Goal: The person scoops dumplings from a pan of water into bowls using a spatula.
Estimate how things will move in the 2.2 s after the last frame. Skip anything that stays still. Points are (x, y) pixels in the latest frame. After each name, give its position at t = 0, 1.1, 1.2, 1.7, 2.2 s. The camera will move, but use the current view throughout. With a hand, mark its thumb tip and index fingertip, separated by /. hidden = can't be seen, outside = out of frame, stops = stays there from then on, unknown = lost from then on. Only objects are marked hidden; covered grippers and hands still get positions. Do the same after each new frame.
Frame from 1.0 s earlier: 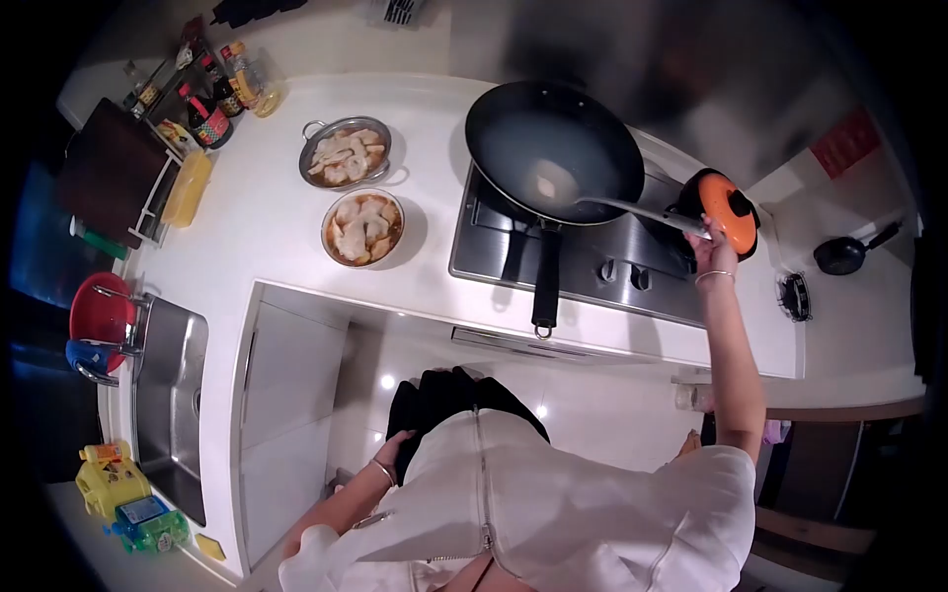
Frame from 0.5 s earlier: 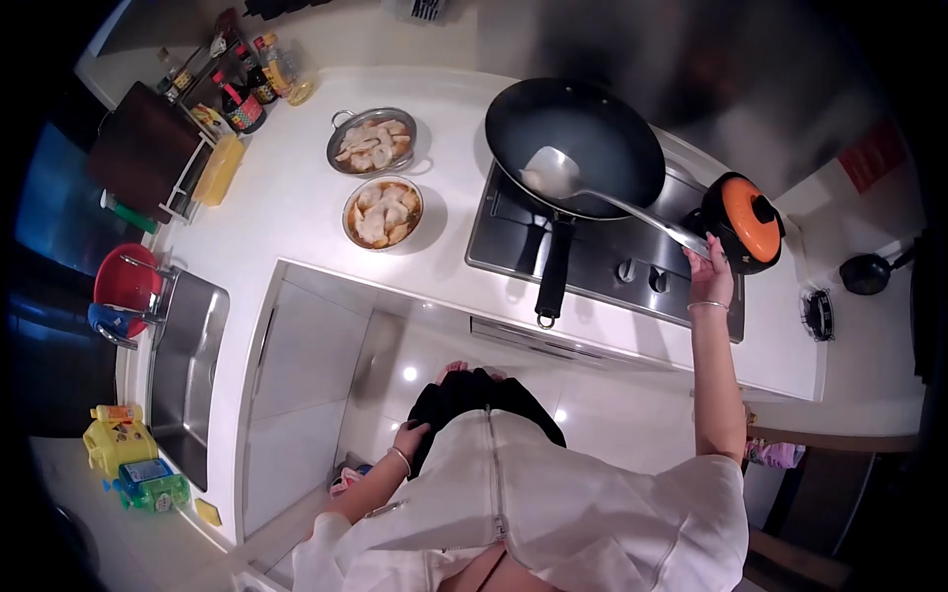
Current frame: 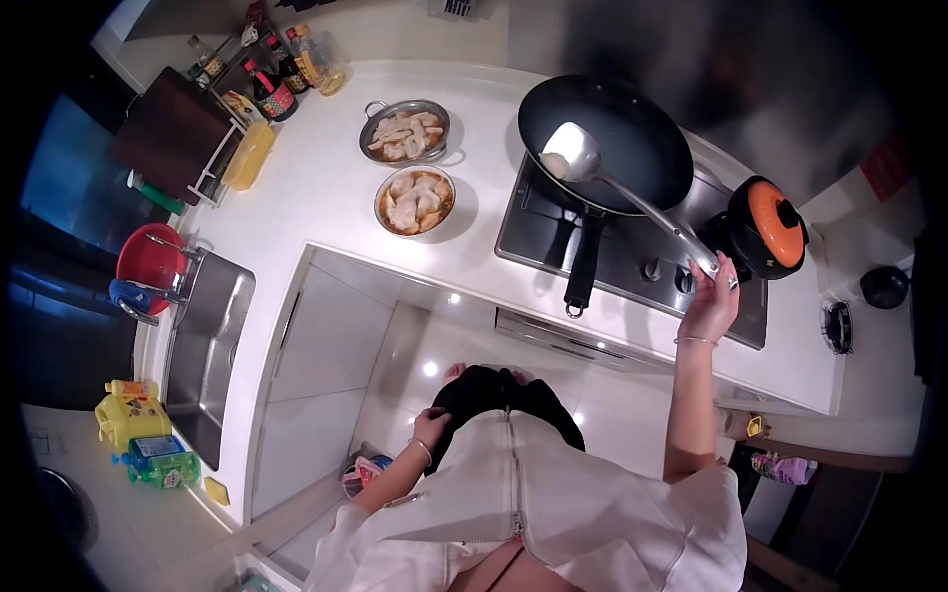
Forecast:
metal spatula: (634, 200) (503, 201) (481, 210) (416, 223) (597, 211)
white dumpling: (554, 164) (420, 168) (406, 179) (345, 195) hidden
left hand: (447, 414)/(442, 410) (346, 342)/(340, 334) (341, 347)/(335, 338) (329, 359)/(324, 350) (397, 345)/(398, 330)
right hand: (728, 267)/(722, 255) (610, 284)/(605, 273) (581, 286)/(579, 275) (474, 294)/(485, 278) (670, 343)/(668, 326)

